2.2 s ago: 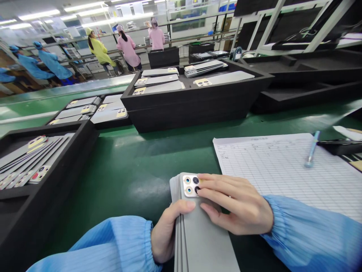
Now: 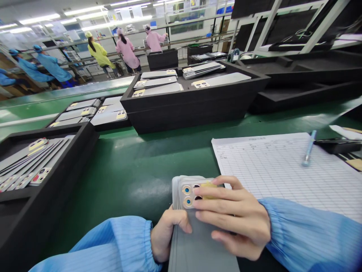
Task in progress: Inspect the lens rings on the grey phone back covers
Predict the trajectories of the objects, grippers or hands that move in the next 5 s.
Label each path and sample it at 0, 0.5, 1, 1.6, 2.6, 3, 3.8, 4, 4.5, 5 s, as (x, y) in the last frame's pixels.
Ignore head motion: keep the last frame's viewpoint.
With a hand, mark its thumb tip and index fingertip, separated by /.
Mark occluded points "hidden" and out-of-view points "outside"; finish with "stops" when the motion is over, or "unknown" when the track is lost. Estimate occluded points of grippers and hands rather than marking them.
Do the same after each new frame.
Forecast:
stack of grey phone back covers: (201, 234) (202, 232) (207, 234) (206, 231) (192, 217) (195, 220) (196, 228) (197, 230) (199, 230) (196, 227)
grey phone back cover: (206, 236) (207, 233) (212, 236) (211, 233) (234, 172) (229, 205) (242, 233) (244, 247) (241, 240) (240, 240)
left hand: (188, 231)/(203, 199) (188, 228)/(205, 199) (196, 242)/(215, 210) (196, 238)/(210, 204) (183, 202)/(203, 196) (190, 204)/(206, 195) unknown
right hand: (216, 232)/(199, 222) (209, 197)/(195, 191) (199, 192)/(192, 183) (205, 180)/(195, 176) (235, 145)/(241, 124) (213, 173)/(202, 170) (211, 177)/(205, 158) (207, 202)/(200, 178) (210, 187)/(203, 185) (217, 195)/(212, 199)

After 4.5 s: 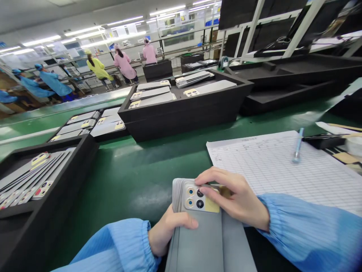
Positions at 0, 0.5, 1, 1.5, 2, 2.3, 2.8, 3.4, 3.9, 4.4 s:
stack of grey phone back covers: (197, 233) (195, 230) (194, 230) (194, 230) (196, 232) (196, 233) (196, 233) (200, 235) (204, 201) hidden
grey phone back cover: (234, 238) (233, 238) (232, 239) (231, 237) (233, 241) (233, 242) (234, 241) (240, 242) (234, 230) (245, 251)
left hand: (196, 225)/(205, 205) (192, 221)/(204, 198) (191, 219)/(202, 199) (191, 218)/(203, 204) (194, 222)/(205, 202) (195, 223)/(205, 205) (195, 223)/(205, 204) (199, 231)/(209, 208) (309, 210)/(279, 167) unknown
right hand: (204, 189)/(198, 188) (211, 196)/(206, 201) (218, 206)/(213, 211) (213, 198)/(210, 205) (209, 197)/(208, 203) (210, 202)/(209, 209) (203, 200)/(202, 195) (201, 189)/(202, 188) (190, 203)/(194, 182) (201, 230)/(191, 180)

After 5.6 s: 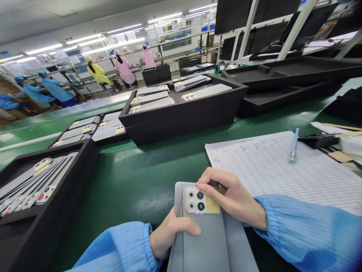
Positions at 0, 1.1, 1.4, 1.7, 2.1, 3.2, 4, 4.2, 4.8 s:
stack of grey phone back covers: (200, 236) (200, 237) (200, 236) (198, 230) (194, 219) (193, 224) (193, 226) (196, 228) (189, 222)
grey phone back cover: (236, 240) (237, 241) (237, 241) (233, 232) (228, 220) (226, 222) (226, 225) (229, 225) (226, 176)
left hand: (199, 233)/(209, 209) (200, 235)/(212, 210) (199, 232)/(210, 210) (194, 220)/(201, 200) (183, 201)/(194, 197) (177, 199)/(194, 195) (177, 201)/(194, 194) (186, 205)/(196, 194) (185, 203)/(200, 199)
right hand: (200, 185)/(202, 193) (200, 191)/(207, 196) (201, 184)/(205, 194) (203, 179)/(202, 180) (200, 181)/(195, 174) (201, 186)/(215, 196) (203, 185)/(203, 200) (197, 200)/(196, 194) (221, 156)/(221, 137)

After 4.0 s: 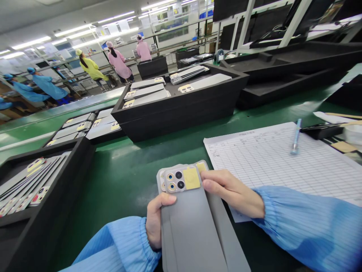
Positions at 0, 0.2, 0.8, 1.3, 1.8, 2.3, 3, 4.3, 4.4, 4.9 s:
stack of grey phone back covers: (191, 223) (195, 225) (188, 220) (192, 221) (193, 223) (193, 223) (190, 221) (197, 231) stops
grey phone back cover: (225, 223) (229, 222) (225, 172) (228, 208) (228, 210) (230, 209) (227, 180) (239, 230) stops
left hand: (175, 198)/(192, 190) (184, 202)/(195, 190) (184, 200)/(199, 195) (191, 201)/(201, 191) (191, 201)/(202, 193) (181, 200)/(202, 195) (182, 198)/(200, 192) (199, 216)/(205, 192) stops
right hand: (201, 182)/(201, 197) (195, 197)/(194, 191) (220, 151)/(220, 131) (200, 177)/(197, 188) (196, 183)/(195, 186) (197, 182)/(194, 183) (214, 153)/(209, 147) (195, 203)/(195, 183) stops

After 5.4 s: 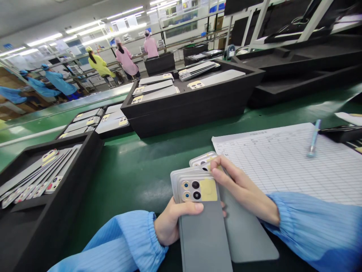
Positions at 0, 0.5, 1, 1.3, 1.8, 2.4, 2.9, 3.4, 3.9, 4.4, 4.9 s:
stack of grey phone back covers: (203, 225) (197, 217) (203, 227) (204, 231) (205, 232) (202, 230) (204, 231) (202, 231) stops
grey phone back cover: (240, 213) (230, 199) (238, 227) (240, 236) (242, 238) (240, 240) stops
left hand: (203, 208)/(214, 194) (195, 196)/(203, 185) (206, 211)/(215, 196) (212, 221)/(215, 198) (213, 221)/(214, 198) (210, 217)/(214, 192) (212, 224)/(216, 200) (210, 222)/(215, 193) (209, 220)/(216, 193) (207, 217)/(215, 191) (206, 217)/(214, 191)
right hand: (212, 170)/(214, 175) (219, 163)/(217, 165) (217, 168)/(210, 163) (211, 192)/(199, 183) (211, 191)/(202, 190) (214, 203)/(207, 206) (213, 191)/(203, 189) (216, 202)/(209, 204) (216, 207)/(206, 209) (213, 202)/(203, 205) (213, 201)/(203, 205)

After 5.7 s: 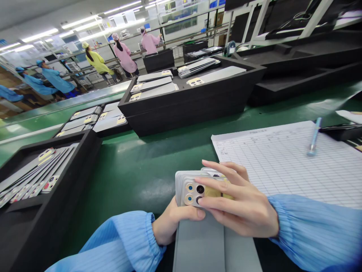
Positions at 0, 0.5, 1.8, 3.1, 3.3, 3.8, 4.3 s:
left hand: (206, 217)/(214, 192) (210, 223)/(216, 196) (212, 228)/(221, 199) (212, 227)/(217, 204) (210, 226)/(217, 203) (210, 226)/(219, 200) (210, 224)/(216, 198)
right hand: (211, 202)/(202, 205) (212, 196)/(204, 197) (212, 209)/(205, 216) (210, 193)/(205, 201) (210, 194)/(204, 201) (207, 210)/(196, 190) (217, 207)/(197, 208)

